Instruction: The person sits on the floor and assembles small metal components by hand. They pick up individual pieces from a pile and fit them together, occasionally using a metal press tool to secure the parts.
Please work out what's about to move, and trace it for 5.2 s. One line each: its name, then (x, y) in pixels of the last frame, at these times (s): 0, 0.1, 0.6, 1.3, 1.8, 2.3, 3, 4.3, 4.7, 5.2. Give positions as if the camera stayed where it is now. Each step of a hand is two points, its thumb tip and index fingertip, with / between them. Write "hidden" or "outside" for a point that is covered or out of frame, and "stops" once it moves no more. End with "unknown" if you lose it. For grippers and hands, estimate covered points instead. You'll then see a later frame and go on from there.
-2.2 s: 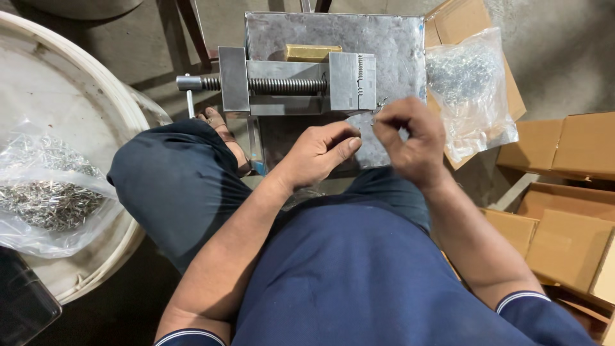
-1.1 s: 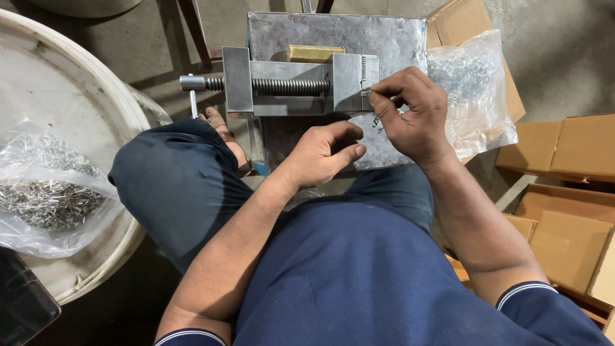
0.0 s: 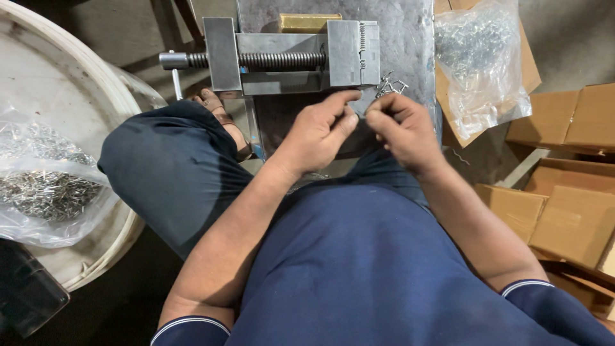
small metal pin: (362, 116) (367, 113) (368, 108) (366, 58) hidden hidden hidden hidden hidden hidden
small metal pin: hidden hidden hidden hidden hidden hidden (363, 111) (366, 122) (373, 75) (369, 71)
left hand: (355, 119)/(358, 97) (361, 120)/(365, 104) (359, 117)/(360, 115) (363, 125)/(361, 109) (363, 125)/(361, 105) (360, 127)/(358, 109) (357, 123)/(356, 111) (365, 132)/(360, 129) (366, 127)/(363, 112) (363, 126)/(362, 110)
right hand: (372, 113)/(372, 112) (381, 111)/(379, 114) (375, 107)/(379, 105) (376, 63)/(377, 58) (395, 64)/(394, 53) (357, 133)/(373, 84) (371, 117)/(367, 102) (374, 127)/(374, 121) (383, 78)/(387, 71) (381, 81)/(381, 71)

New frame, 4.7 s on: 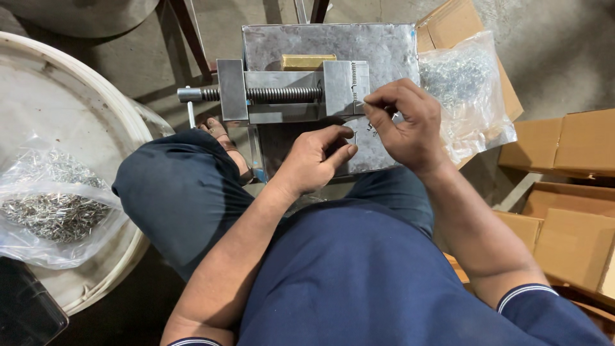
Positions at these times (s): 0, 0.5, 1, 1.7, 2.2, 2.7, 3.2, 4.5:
small metal pin: hidden hidden hidden (355, 141) (357, 103) hidden hidden hidden
right hand: (369, 105)/(372, 99) (367, 108)/(366, 99) (362, 136)/(359, 124) (358, 144)/(363, 137) (364, 104)/(368, 99) (380, 105)/(377, 98) (379, 136)/(377, 126) (378, 145)/(376, 135)

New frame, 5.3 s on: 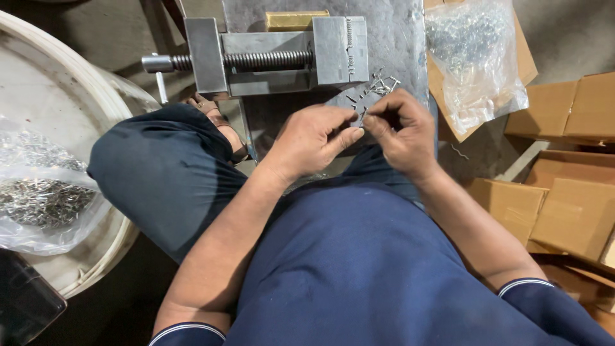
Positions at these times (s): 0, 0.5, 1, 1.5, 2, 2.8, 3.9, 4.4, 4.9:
small metal pin: (364, 114) (357, 117) (368, 97) (356, 64) (354, 68) hidden hidden hidden hidden
left hand: (356, 133)/(352, 119) (356, 129)/(348, 127) (350, 121)/(352, 103) (354, 123)/(352, 102) (353, 123)/(350, 104) stops
right hand: (365, 119)/(374, 115) (365, 117)/(369, 113) (372, 101)/(377, 95) (363, 69)/(367, 62) (358, 71)/(364, 64) (381, 115)/(378, 107) (363, 113)/(371, 102) (374, 111)/(371, 99) (360, 107)/(357, 97)

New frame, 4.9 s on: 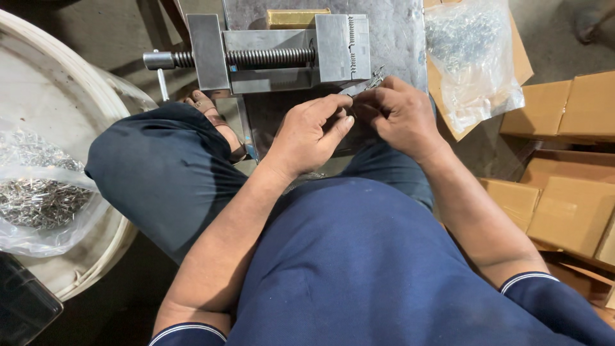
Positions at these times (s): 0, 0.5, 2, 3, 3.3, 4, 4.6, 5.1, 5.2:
small metal pin: hidden hidden (353, 116) (358, 71) (356, 68) (357, 65) (356, 64) hidden hidden
left hand: (351, 121)/(349, 104) (345, 117)/(349, 103) (343, 131)/(345, 121) (354, 120)/(349, 92) (353, 120)/(348, 92) (352, 120)/(347, 94) (353, 121)/(348, 93) (350, 120)/(347, 93) (348, 121)/(346, 95)
right hand: (361, 106)/(358, 97) (378, 109)/(370, 98) (356, 118)/(362, 113) (367, 72)/(370, 69) (365, 68)/(368, 65) (364, 65)/(369, 63) (364, 64)/(368, 61) (374, 68)/(372, 60) (382, 84)/(381, 77)

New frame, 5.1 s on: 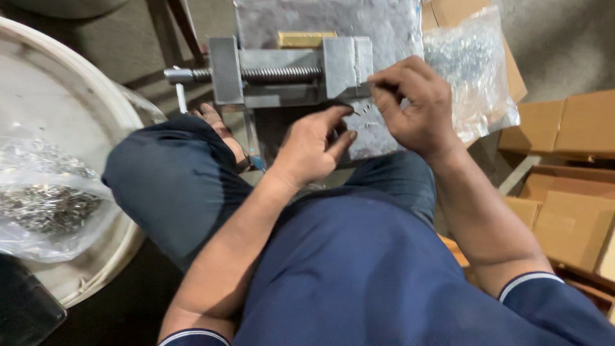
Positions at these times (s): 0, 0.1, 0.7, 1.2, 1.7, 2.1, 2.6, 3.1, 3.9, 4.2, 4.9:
small metal pin: (371, 125) (371, 125) (371, 125) (373, 127) (358, 140) (357, 143) (377, 108) (354, 95) hidden hidden hidden
left hand: (354, 134)/(351, 109) (352, 135)/(351, 110) (351, 132)/(349, 109) (353, 133)/(353, 114) (335, 136)/(330, 135) (327, 144)/(325, 137) (341, 137)/(341, 111) (345, 136)/(344, 112) (343, 140)/(341, 119) (341, 141)/(340, 121) (351, 146)/(345, 136)
right hand: (377, 86)/(376, 78) (385, 101)/(384, 94) (374, 127)/(374, 122) (375, 122)/(375, 121) (346, 128)/(342, 124) (339, 141)/(338, 134) (367, 106)/(370, 101) (357, 89)/(360, 85) (374, 135)/(370, 126) (367, 128)/(363, 120) (353, 127)/(352, 125)

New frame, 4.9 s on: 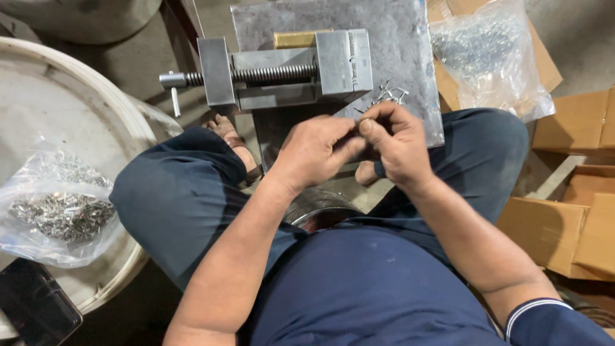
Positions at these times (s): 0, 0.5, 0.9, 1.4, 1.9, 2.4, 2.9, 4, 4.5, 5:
small metal pin: (357, 123) (359, 125) (364, 86) (361, 79) hidden hidden hidden hidden hidden hidden
small metal pin: hidden hidden hidden hidden hidden (357, 112) (357, 112) (356, 124) (361, 93) (357, 85)
left hand: (361, 142)/(355, 132) (352, 135)/(355, 125) (354, 130)/(351, 107) (357, 130)/(353, 110) (355, 130)/(352, 110) (350, 129)/(351, 110) (348, 130)/(350, 111) (350, 137)/(351, 131) (358, 133)/(354, 102) (360, 135)/(357, 102)
right hand: (364, 122)/(364, 121) (366, 127)/(366, 123) (376, 84)/(380, 81) (370, 81)/(374, 77) (375, 83)/(375, 71) (373, 124)/(368, 113) (378, 116)/(376, 105) (361, 126)/(367, 122) (371, 94)/(376, 89) (365, 86)/(369, 81)

